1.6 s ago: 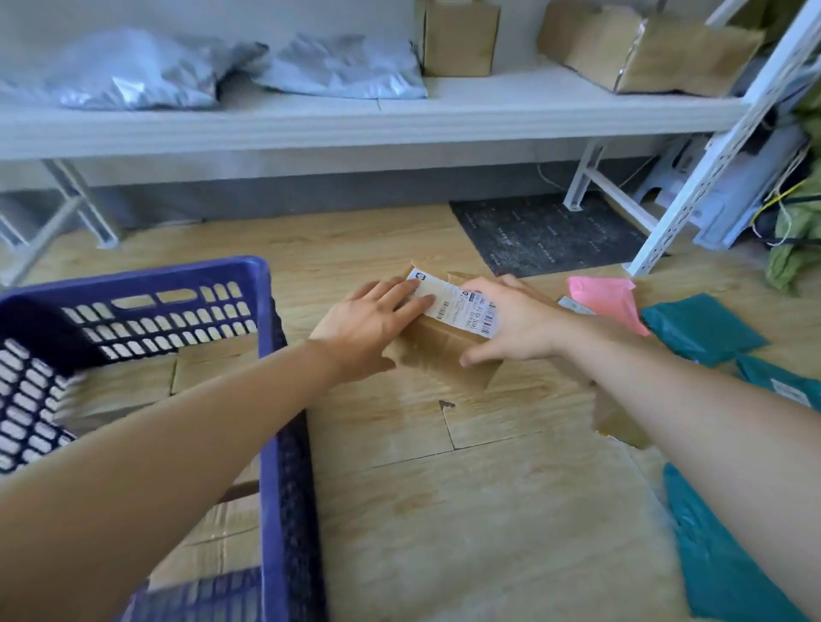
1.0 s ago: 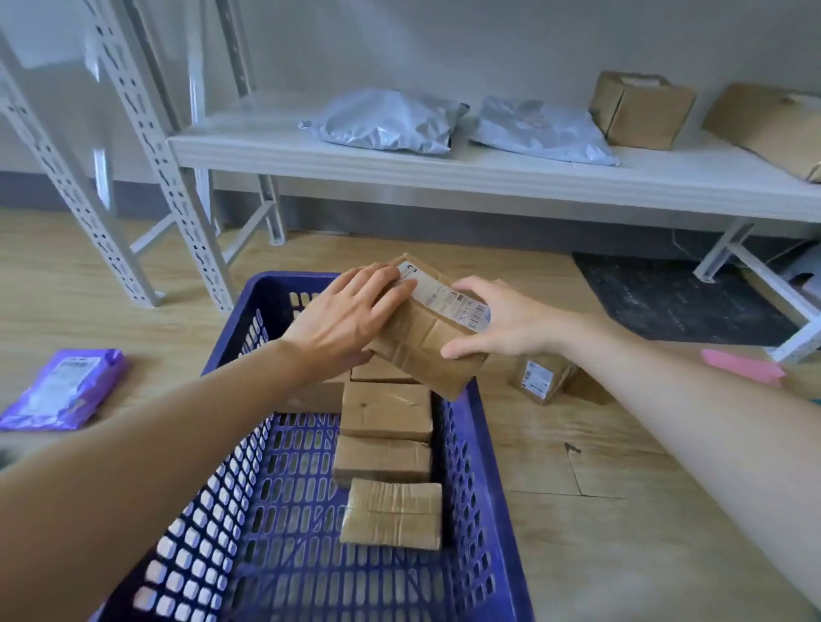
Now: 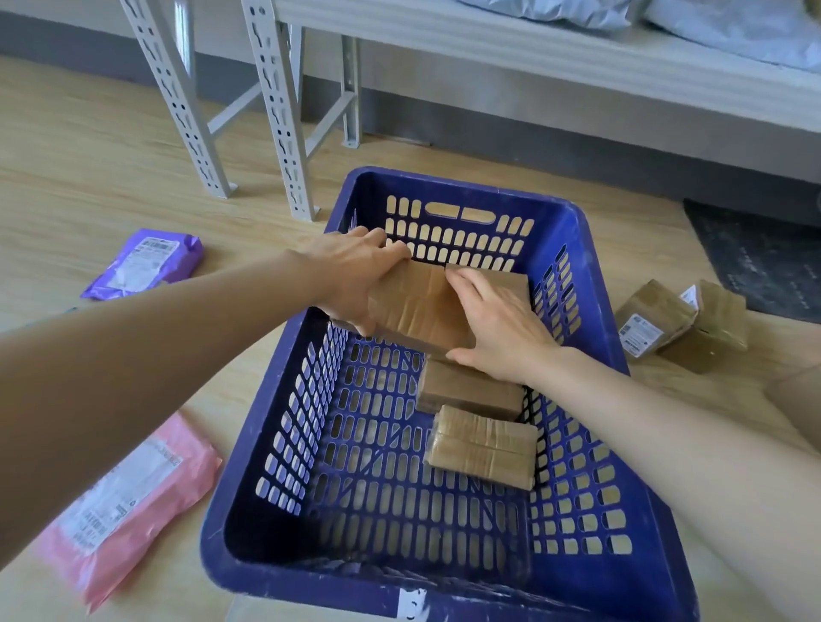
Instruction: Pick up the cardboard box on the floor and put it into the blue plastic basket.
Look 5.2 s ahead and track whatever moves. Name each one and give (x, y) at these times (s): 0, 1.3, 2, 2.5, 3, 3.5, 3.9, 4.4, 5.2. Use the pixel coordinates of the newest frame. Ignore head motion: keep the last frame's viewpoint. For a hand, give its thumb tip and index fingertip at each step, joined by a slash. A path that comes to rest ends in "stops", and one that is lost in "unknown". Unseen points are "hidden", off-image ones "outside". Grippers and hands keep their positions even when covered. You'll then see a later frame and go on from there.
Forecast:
wide cardboard box with label: (413, 308) (396, 314) (393, 331) stops
small cardboard box with two labels: (650, 319) (650, 319) (650, 319) (650, 319) (650, 319) (650, 319) (660, 318) (652, 318) (696, 295)
left hand: (376, 330)/(405, 248) (365, 336)/(384, 272) (362, 323)/(381, 291) (403, 322)/(412, 263) (609, 277)/(623, 214) (632, 316)/(659, 265) (645, 318)/(667, 292) (633, 323)/(652, 308) (666, 303)/(704, 249)
right hand: (441, 351)/(445, 263) (430, 341)/(423, 269) (424, 353)/(414, 294) (438, 332)/(440, 274) (628, 290)/(650, 231) (686, 330)/(708, 276) (657, 342)/(687, 298) (658, 333)/(678, 309) (690, 311)/(734, 245)

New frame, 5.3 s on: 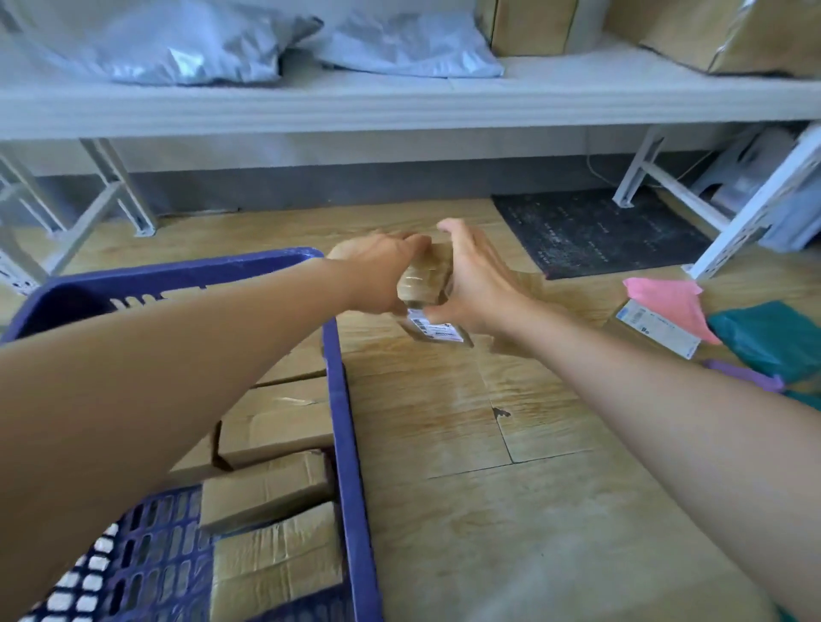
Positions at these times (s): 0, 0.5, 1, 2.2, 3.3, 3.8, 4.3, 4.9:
small cardboard box with two labels: (430, 291) (247, 269) (125, 369) outside outside outside (287, 602) (285, 612)
left hand: (408, 309)/(429, 238) (220, 306)/(234, 183) (42, 437)/(52, 320) outside outside outside outside/(285, 581) (240, 510)/(264, 428)
right hand: (418, 312)/(438, 222) (192, 311)/(220, 138) (159, 428)/(146, 310) outside/(179, 585) outside outside outside/(319, 617) (318, 511)/(299, 459)

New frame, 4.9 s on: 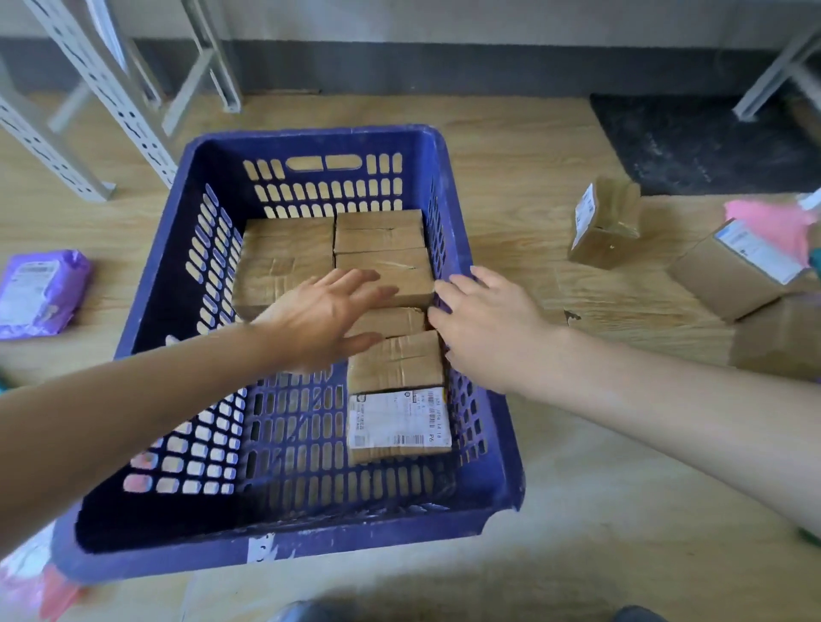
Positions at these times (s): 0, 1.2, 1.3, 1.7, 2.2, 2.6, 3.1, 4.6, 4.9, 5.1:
narrow plain cardboard box: (776, 340) (781, 334) (774, 333) (769, 335) (753, 351) (737, 306) (600, 182) (261, 311) (258, 317) (253, 321)
left hand: (388, 335)/(403, 278) (755, 314)/(809, 304) (743, 318)/(797, 311) (734, 328)/(796, 324) (754, 341)/(818, 307) (723, 306)/(780, 255) (567, 211)/(599, 113) (243, 336)/(247, 270) (244, 330)/(252, 275) (245, 332)/(259, 266)
right hand: (449, 345)/(430, 307) (790, 341)/outside (776, 339)/outside (759, 341)/outside (782, 380)/outside (776, 342)/(817, 267) (628, 234)/(650, 134) (291, 334)/(283, 263) (294, 339)/(289, 269) (293, 340)/(287, 268)

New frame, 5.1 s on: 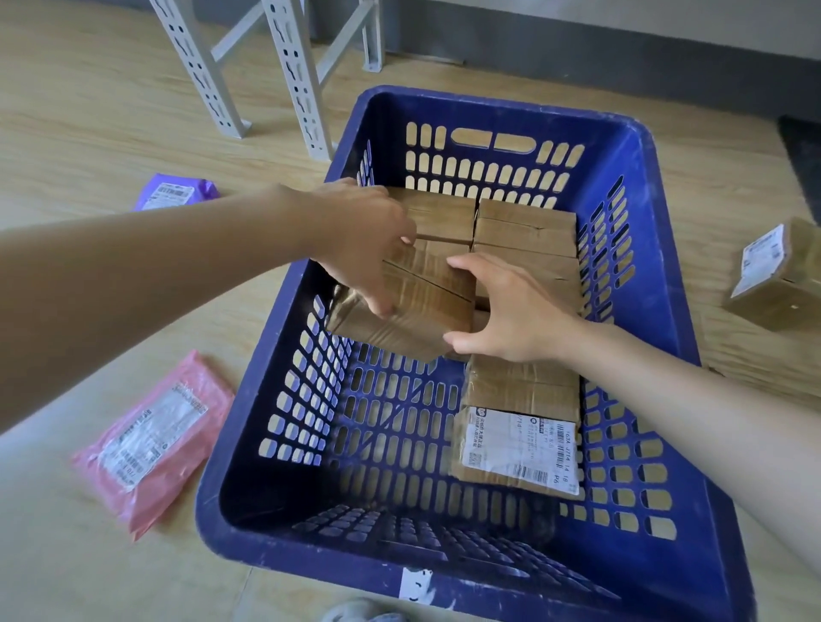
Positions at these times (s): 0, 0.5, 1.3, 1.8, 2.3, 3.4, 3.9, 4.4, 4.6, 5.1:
narrow plain cardboard box: (404, 304) (419, 314) (410, 331) stops
dented cardboard box with shiny tape: (777, 273) (777, 273) (777, 273) (777, 273) (777, 273) (807, 262) (814, 290) outside outside outside
left hand: (397, 315)/(415, 243) (399, 334)/(413, 265) (387, 319)/(407, 296) (534, 249)/(540, 195) outside (705, 293)/(741, 268) (749, 271)/(815, 246) (811, 268)/outside (796, 242)/outside (789, 185)/outside
right hand: (439, 335)/(444, 252) (445, 343)/(449, 266) (438, 349)/(440, 289) (581, 264)/(598, 198) outside (756, 279)/outside (796, 325)/outside outside outside outside

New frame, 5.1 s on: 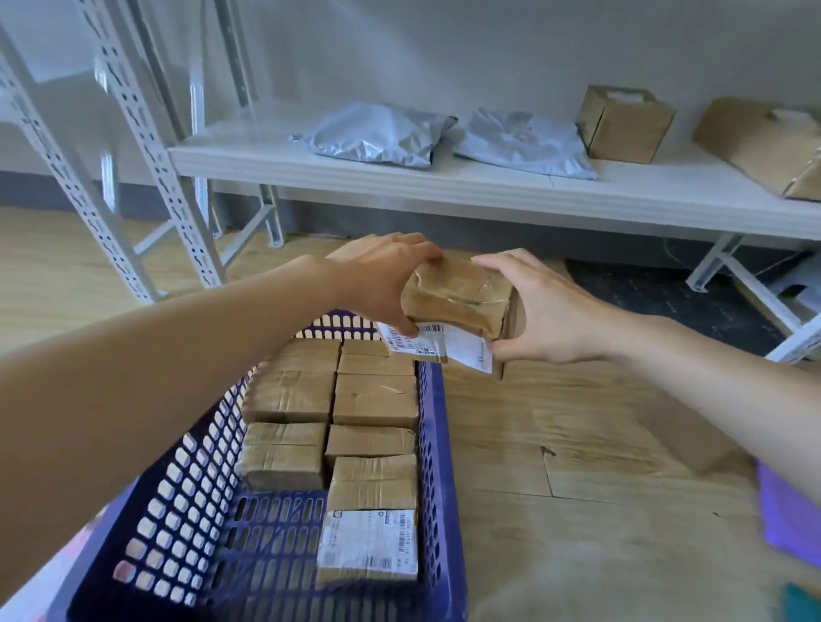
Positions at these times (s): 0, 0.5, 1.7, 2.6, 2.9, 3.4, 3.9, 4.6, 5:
dented cardboard box with shiny tape: (452, 312) (299, 409) (279, 506) (267, 508) stops
cardboard box with blue-marked white label: (693, 430) (693, 430) (693, 430) (693, 430) (693, 430) (678, 417) (667, 423) (645, 407) (593, 386)
left hand: (421, 336)/(444, 251) (276, 438)/(302, 345) (243, 534)/(269, 457) (461, 375)/(463, 330) (595, 397)/(593, 358) (677, 422)/(687, 388) (667, 443)/(683, 415) (657, 416)/(681, 370) (600, 410)/(620, 343)
right hand: (480, 354)/(470, 256) (318, 433)/(327, 349) (287, 532)/(293, 458) (502, 377)/(513, 324) (640, 406)/(656, 361) (711, 437)/(733, 403) (708, 449)/(730, 418) (702, 446)/(709, 391) (650, 427)/(634, 361)

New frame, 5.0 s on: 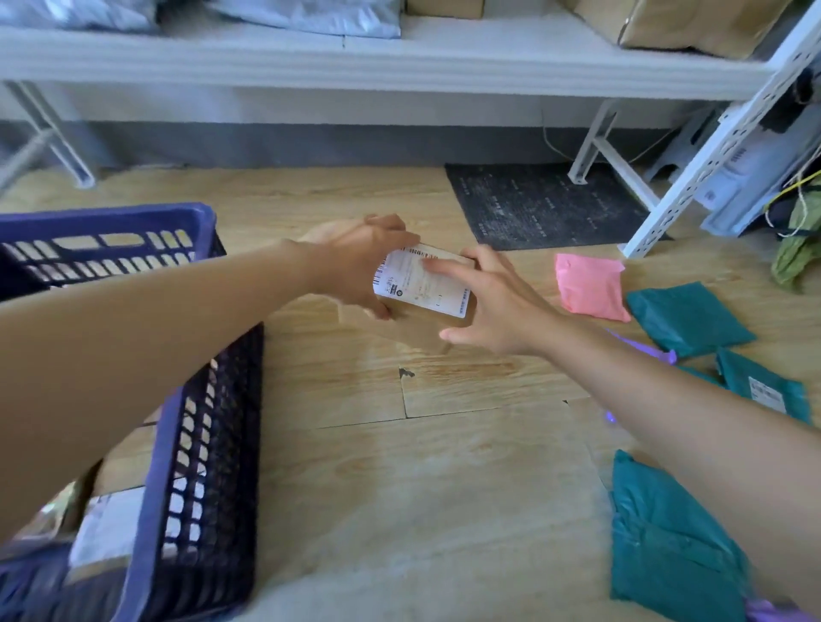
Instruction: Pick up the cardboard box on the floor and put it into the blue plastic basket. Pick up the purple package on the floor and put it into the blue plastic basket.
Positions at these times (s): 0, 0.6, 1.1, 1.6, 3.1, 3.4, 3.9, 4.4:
cardboard box with blue-marked white label: (417, 298) (25, 289) outside outside outside outside hidden hidden
left hand: (387, 324)/(416, 241) outside outside outside (39, 407)/(58, 348) (275, 326)/(285, 269) (567, 371)/(573, 331) (629, 469)/(637, 430)
right hand: (443, 333)/(424, 260) (22, 334)/outside outside outside (82, 413)/(107, 342) (323, 333)/(343, 273) (595, 374)/(618, 338) (646, 470)/(668, 438)

